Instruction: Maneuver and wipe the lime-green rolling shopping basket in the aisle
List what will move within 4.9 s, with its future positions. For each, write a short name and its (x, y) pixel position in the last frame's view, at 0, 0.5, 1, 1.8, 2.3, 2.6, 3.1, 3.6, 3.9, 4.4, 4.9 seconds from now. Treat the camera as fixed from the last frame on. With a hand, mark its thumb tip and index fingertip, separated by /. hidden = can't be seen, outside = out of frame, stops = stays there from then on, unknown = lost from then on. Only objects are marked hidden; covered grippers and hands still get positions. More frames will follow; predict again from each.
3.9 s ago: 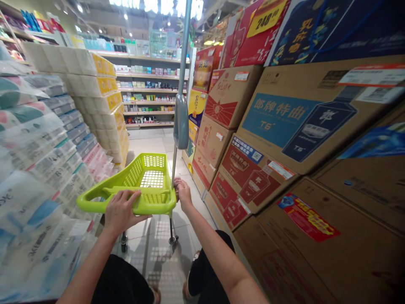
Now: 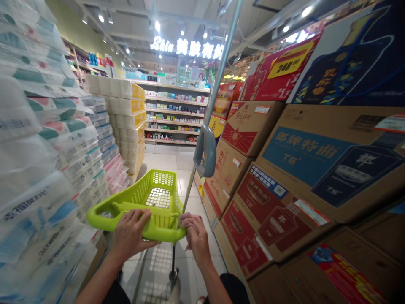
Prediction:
lime-green shopping cart: (147, 204) (147, 204) (149, 206) (148, 206) (149, 204) (147, 205) (149, 206) (153, 208) (154, 208) (161, 208) (162, 210)
pink cloth: (186, 223) (188, 229) (187, 225) (189, 223) (185, 222) (183, 222) (186, 212) (177, 208) (190, 205) (189, 204) (196, 193)
left hand: (157, 239)/(152, 214) (158, 237)/(154, 213) (158, 239)/(154, 214) (158, 241)/(153, 216) (160, 240)/(154, 217) (158, 243)/(153, 217) (167, 238)/(159, 217) (157, 239)/(160, 210) (167, 237)/(166, 210) (177, 236)/(174, 211) (179, 236)/(175, 211)
right hand: (188, 224)/(182, 226) (190, 234)/(184, 237) (189, 226)/(183, 228) (192, 225)/(187, 228) unknown

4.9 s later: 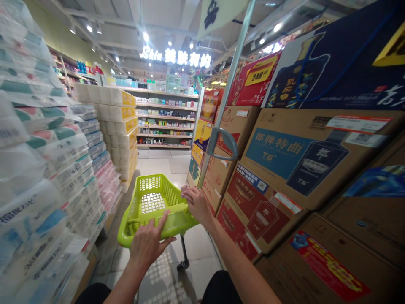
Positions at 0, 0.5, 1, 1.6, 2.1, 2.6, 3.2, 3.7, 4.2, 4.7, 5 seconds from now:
pink cloth: (186, 193) (194, 207) (198, 210) (206, 205) (200, 214) (208, 201) (205, 209) (197, 218) (193, 216) (199, 207) (186, 215)
left hand: (171, 235)/(166, 211) (173, 235)/(167, 212) (174, 236)/(166, 214) (180, 236)/(171, 213) (175, 236)/(167, 215) (177, 236)/(169, 215) (176, 236)/(168, 216) (176, 236)/(168, 216) (176, 235)/(166, 214) (171, 245)/(161, 236) (173, 246)/(163, 240)
right hand: (185, 199)/(178, 198) (197, 211)/(192, 205) (200, 214)/(196, 208) (206, 204)/(203, 200) (200, 217)/(195, 214) (210, 198)/(206, 198) (204, 216)/(200, 211) (197, 223)/(193, 218) (192, 224)/(188, 219) (198, 213)/(193, 210) (188, 219)/(183, 218)

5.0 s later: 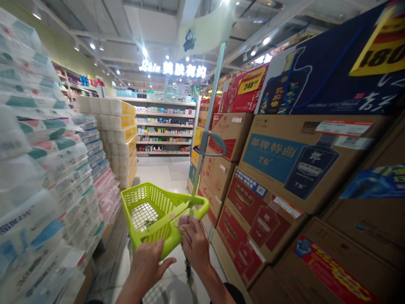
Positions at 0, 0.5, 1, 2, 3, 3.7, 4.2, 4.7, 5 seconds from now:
lime-green shopping cart: (157, 218) (154, 223) (152, 227) (139, 206) (142, 206) (146, 210) (145, 209) (142, 215) (140, 219)
pink cloth: (186, 223) (191, 223) (187, 228) (165, 201) (165, 203) (182, 199) (181, 210) (187, 204) (181, 211)
left hand: (173, 256)/(163, 250) (179, 270)/(168, 258) (177, 259)/(168, 259) (164, 226)/(153, 225) (161, 231)/(155, 227) (177, 229)/(170, 218) (159, 224)/(154, 218) (169, 222)/(163, 220) (168, 225)/(164, 221)
right hand: (188, 227)/(183, 226) (193, 235)/(187, 232) (191, 236)/(184, 235) (166, 208)/(161, 206) (166, 207)/(162, 207) (183, 202)/(179, 202) (182, 214)/(177, 212) (184, 210)/(181, 206) (180, 218)/(177, 214)

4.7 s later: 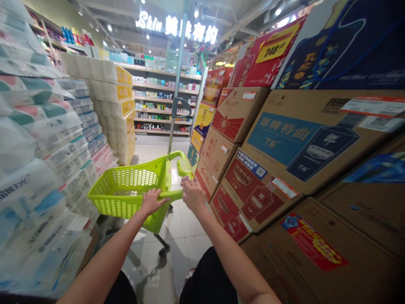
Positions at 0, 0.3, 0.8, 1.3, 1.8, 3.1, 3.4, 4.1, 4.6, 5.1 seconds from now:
lime-green shopping cart: (140, 191) (139, 194) (139, 198) (139, 200) (148, 199) (151, 203) (150, 205) (152, 204) (155, 201) (160, 202)
pink cloth: (185, 182) (179, 188) (179, 186) (171, 194) (186, 190) (178, 216) (175, 214) (169, 210) (167, 211) (166, 213)
left hand: (167, 197)/(161, 195) (166, 200)/(162, 196) (147, 204)/(145, 206) (152, 205)/(150, 207) (157, 207)/(160, 193) (160, 212)/(164, 199) (158, 214)/(160, 198) (158, 210)/(161, 198) (158, 207)/(163, 196) (161, 205)/(165, 195)
right hand: (183, 187)/(180, 184) (178, 194)/(175, 190) (180, 191)/(176, 188) (169, 196)/(167, 194) (184, 193)/(181, 189) (177, 202)/(178, 201) (171, 207)/(174, 207) (169, 219)/(164, 208) (166, 218)/(163, 208) (166, 222)/(161, 210)

